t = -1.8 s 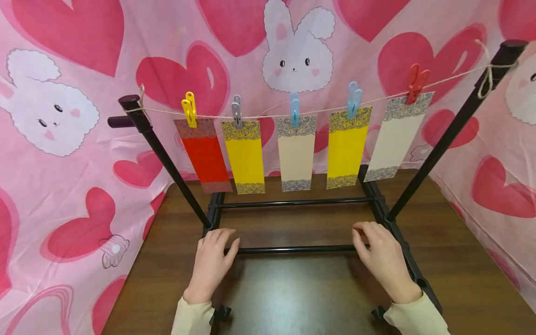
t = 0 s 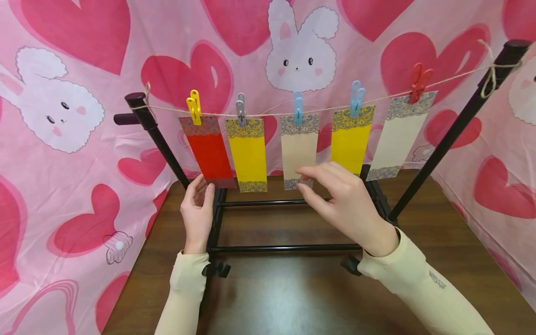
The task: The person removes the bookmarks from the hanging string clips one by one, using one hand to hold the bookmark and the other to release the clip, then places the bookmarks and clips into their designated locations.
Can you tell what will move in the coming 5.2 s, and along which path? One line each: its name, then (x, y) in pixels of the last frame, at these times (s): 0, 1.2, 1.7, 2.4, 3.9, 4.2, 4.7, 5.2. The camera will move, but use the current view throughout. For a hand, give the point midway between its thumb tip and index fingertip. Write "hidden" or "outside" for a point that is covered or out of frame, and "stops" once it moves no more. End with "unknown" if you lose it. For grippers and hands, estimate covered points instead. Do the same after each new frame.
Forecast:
yellow plastic clip: (194, 108) (194, 108) (196, 108) (195, 110) (194, 103) (193, 101) stops
left hand: (207, 180) (205, 178) (204, 179) (203, 180) (199, 180) stops
right hand: (298, 183) (198, 104) (191, 95) (187, 99) (186, 90) (186, 88) stops

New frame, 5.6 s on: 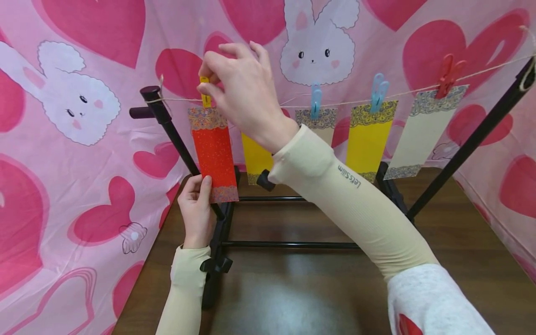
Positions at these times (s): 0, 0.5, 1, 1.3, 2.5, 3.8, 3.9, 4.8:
red bookmark with patterned ends: (214, 155) (214, 155) (214, 157) (214, 157) (211, 160) (211, 167) (212, 169) (211, 178)
yellow plastic clip: (205, 93) (206, 93) (202, 97) (199, 97) (214, 115) (253, 141) (257, 145) (288, 164)
left hand: (208, 176) (207, 176) (207, 178) (208, 178) (205, 182) (206, 189) (206, 190) (206, 201)
right hand: (199, 80) (199, 81) (195, 85) (192, 87) (208, 107) (253, 137) (258, 141) (291, 162)

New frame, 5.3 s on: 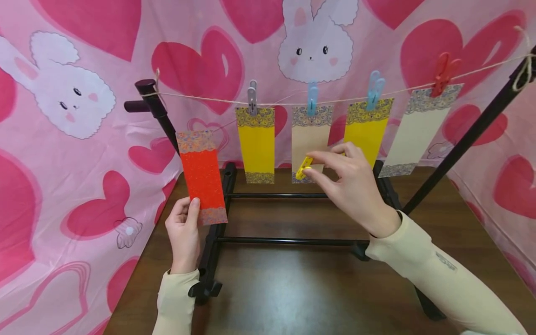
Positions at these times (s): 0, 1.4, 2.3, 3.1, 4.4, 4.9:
red bookmark with patterned ends: (202, 179) (190, 194) (182, 206) (175, 212) (173, 219) (176, 225)
yellow plastic clip: (304, 167) (364, 193) (396, 207) (415, 212) (434, 221) (440, 226)
left hand: (197, 200) (184, 215) (175, 228) (170, 233) (162, 236) (165, 239)
right hand: (307, 166) (372, 193) (406, 205) (426, 209) (446, 218) (451, 222)

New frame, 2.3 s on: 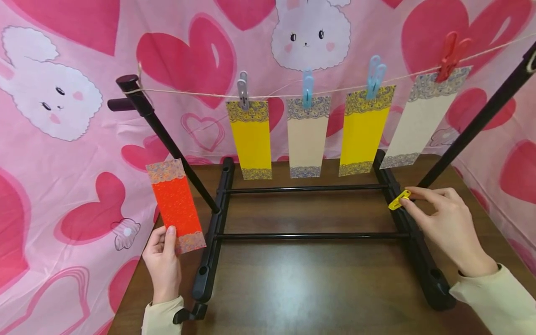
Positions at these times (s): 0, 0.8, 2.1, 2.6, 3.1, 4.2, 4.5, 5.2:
red bookmark with patterned ends: (177, 207) (171, 213) (169, 220) (173, 225) (180, 233) (183, 243) stops
yellow plastic clip: (399, 200) (418, 205) (438, 213) (444, 217) (448, 222) (451, 227) (452, 229) (455, 231)
left hand: (171, 229) (166, 234) (159, 237) (162, 240) (167, 248) (167, 256) stops
right hand: (409, 198) (430, 202) (451, 210) (456, 213) (461, 218) (461, 224) (462, 225) (465, 227)

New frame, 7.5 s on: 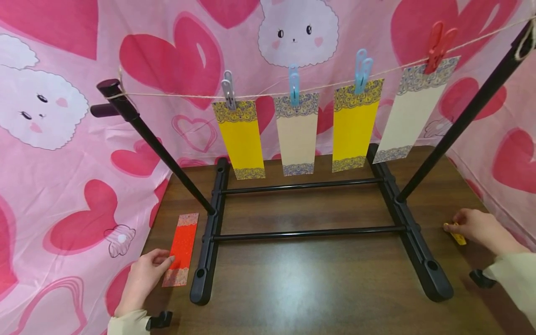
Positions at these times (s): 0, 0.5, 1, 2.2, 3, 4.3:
left hand: (168, 259) (167, 258) (168, 257) (181, 245) (202, 228) (226, 210)

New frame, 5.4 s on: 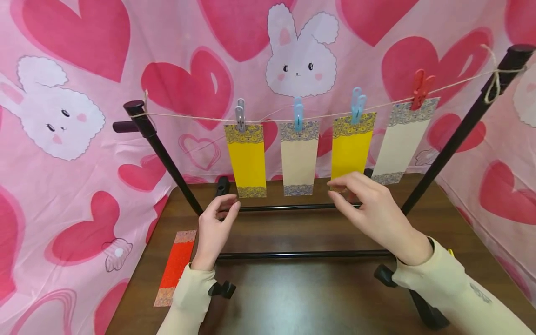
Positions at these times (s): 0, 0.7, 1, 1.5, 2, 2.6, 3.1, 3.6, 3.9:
left hand: (237, 201) (240, 189) (243, 188) stops
right hand: (331, 195) (306, 181) (298, 173) (282, 154) (261, 134) (239, 111) (234, 104) stops

